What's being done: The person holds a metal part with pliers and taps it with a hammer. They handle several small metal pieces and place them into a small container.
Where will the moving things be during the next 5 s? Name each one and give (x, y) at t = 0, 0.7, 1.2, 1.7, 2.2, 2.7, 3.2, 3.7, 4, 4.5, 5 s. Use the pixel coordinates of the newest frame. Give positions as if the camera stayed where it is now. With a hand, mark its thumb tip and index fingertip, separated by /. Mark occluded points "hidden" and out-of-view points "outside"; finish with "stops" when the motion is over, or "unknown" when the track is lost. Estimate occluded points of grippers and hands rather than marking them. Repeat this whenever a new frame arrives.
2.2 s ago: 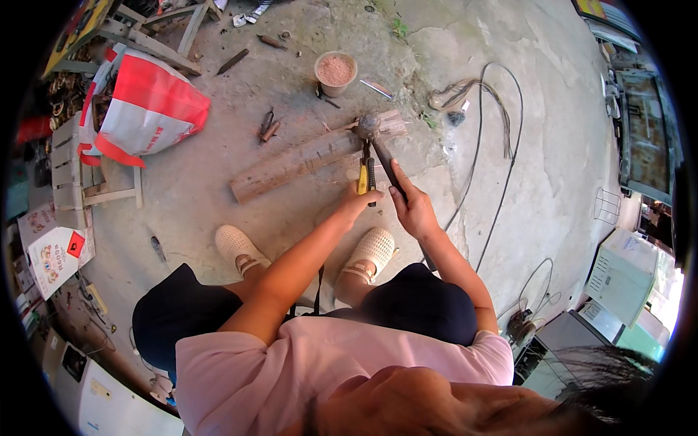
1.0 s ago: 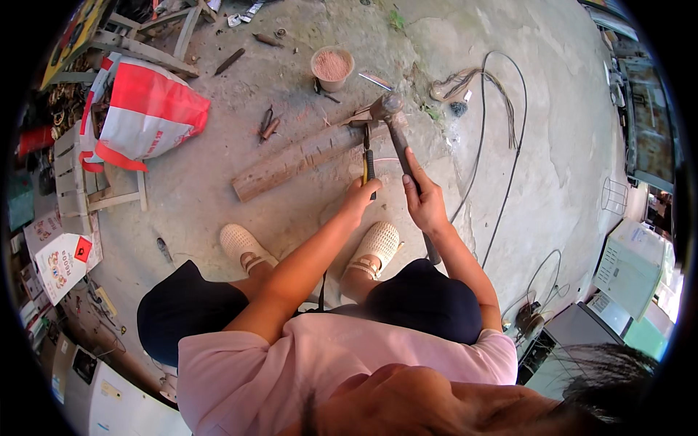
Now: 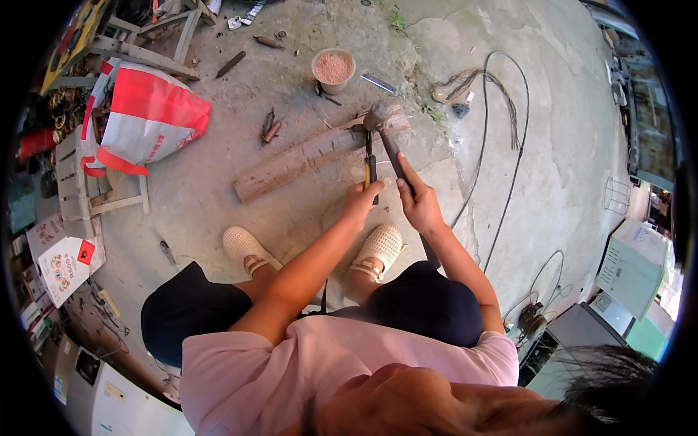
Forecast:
long-handled steel hammer: (396, 159) (416, 147) (414, 153) (412, 148) (409, 148) (410, 147) (425, 160) (450, 160) (468, 168) stops
yellow and black pliers: (371, 168) (370, 164) (370, 164) (371, 165) (371, 166) (369, 168) (369, 165) (369, 168) (369, 168) (387, 158) (345, 73)
dark metal cylinder with thin tube ends: (360, 129) (364, 125) (364, 125) (365, 125) (365, 126) (364, 128) (364, 126) (364, 128) (365, 129) (374, 123) (304, 49)
left hand: (383, 181)/(379, 188) (380, 180)/(377, 188) (380, 179)/(376, 189) (381, 180)/(379, 189) (382, 179)/(378, 190) (379, 179)/(377, 189) (379, 178)/(378, 189) (380, 180)/(376, 187) (380, 188)/(360, 186) (366, 153)/(344, 137) (313, 61)/(310, 63)
right hand: (402, 183)/(403, 154) (414, 178)/(417, 148) (412, 178)/(416, 148) (413, 177)/(419, 148) (412, 177)/(417, 148) (413, 174)/(418, 144) (423, 168)/(434, 146) (431, 162)/(441, 151) (359, 178)/(358, 184) (381, 164)/(387, 168) (351, 89)/(364, 84)

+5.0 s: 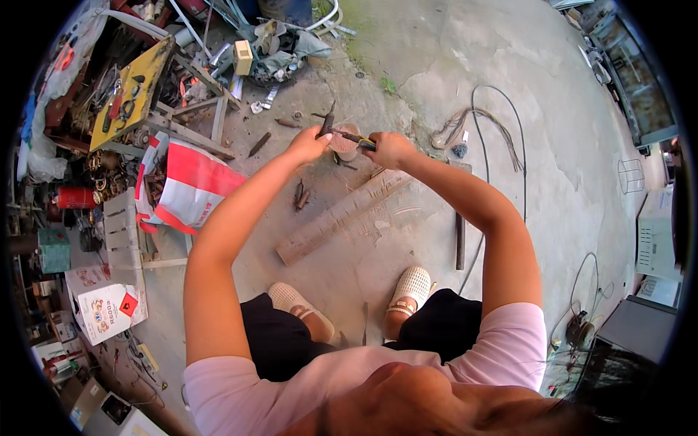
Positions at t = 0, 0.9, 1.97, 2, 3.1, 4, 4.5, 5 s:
yellow and black pliers: (361, 142) (375, 147) (374, 144) (373, 144) (376, 147) (377, 150) stops
dark metal cylinder with thin tube ends: (326, 125) (342, 118) (346, 120) (346, 120) (349, 124) stops
left hand: (335, 134)/(333, 137) (341, 128)/(345, 130) (346, 126)/(350, 132) (345, 126)/(350, 132) (347, 132)/(344, 132) (346, 134)/(340, 136) (349, 135)/(342, 128) (350, 133)/(346, 127)
right hand: (368, 154)/(378, 149) (374, 164)/(379, 159) (371, 158)/(377, 162) (371, 158)/(378, 162) (376, 158)/(382, 154) (378, 169)/(383, 175) (368, 166)/(374, 171) (367, 163)/(374, 170)

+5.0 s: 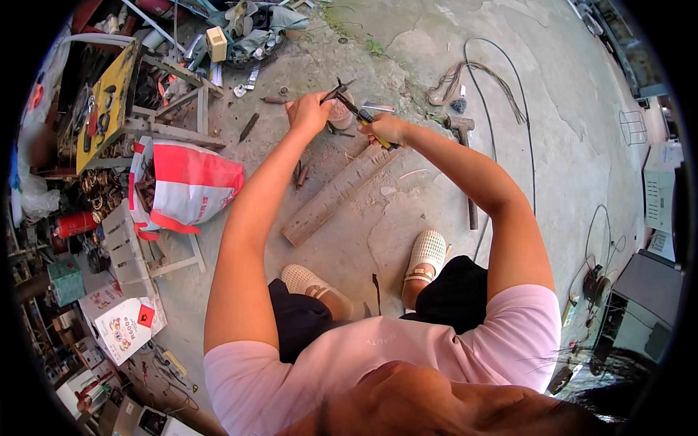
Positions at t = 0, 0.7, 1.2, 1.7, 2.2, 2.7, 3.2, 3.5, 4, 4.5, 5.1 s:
yellow and black pliers: (364, 118) (363, 121) (351, 112) (353, 112) (354, 119) (358, 120) (366, 120) (365, 115) (362, 118) (360, 120) (368, 119)
left hand: (334, 102)/(329, 97) (334, 108)/(324, 99) (371, 111)/(374, 129) (373, 113)/(371, 123) (380, 121)/(378, 134) (375, 126)/(372, 135) (377, 125)/(366, 143) (329, 100)/(312, 90) (326, 102)/(319, 99) (323, 101)/(321, 106) (324, 100)/(317, 90)
right hand: (357, 130)/(366, 136) (361, 135)/(370, 139) (354, 133)/(358, 139) (357, 136)/(360, 141) (359, 144)/(364, 150) (361, 152)/(368, 142) (367, 135)/(376, 136) (363, 127)/(374, 133) (359, 133)/(371, 138) (357, 133)/(362, 141) (366, 134)/(373, 142)

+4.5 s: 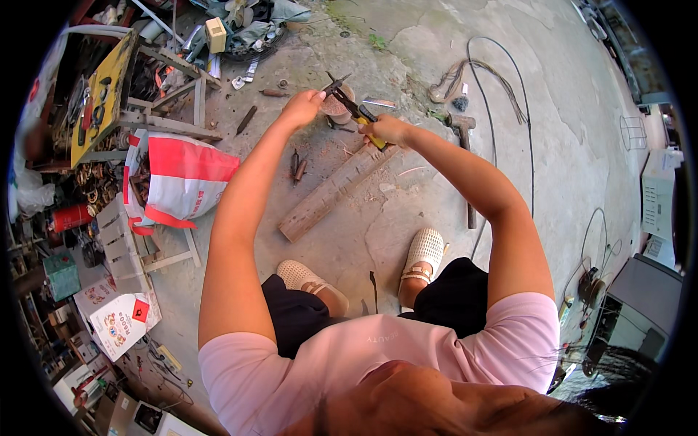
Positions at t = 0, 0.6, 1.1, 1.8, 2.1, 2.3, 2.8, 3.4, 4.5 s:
yellow and black pliers: (361, 116) (369, 114) (374, 104) (369, 99) (368, 98) (366, 95) (364, 97) (359, 103) (360, 93)
left hand: (323, 94)/(322, 99) (325, 94)/(318, 83) (330, 94)/(332, 92) (335, 98)/(338, 94) (332, 99)/(336, 95) (329, 97)/(331, 94) (324, 85)/(320, 80) (328, 86)/(321, 77) (319, 92)/(322, 89)
right hand: (357, 129)/(362, 136) (366, 129)/(373, 138) (372, 121)/(380, 124) (371, 111)/(377, 103) (366, 111)/(374, 103) (365, 108)/(373, 101) (359, 110)/(368, 113) (351, 107)/(357, 119) (354, 105)/(362, 102)

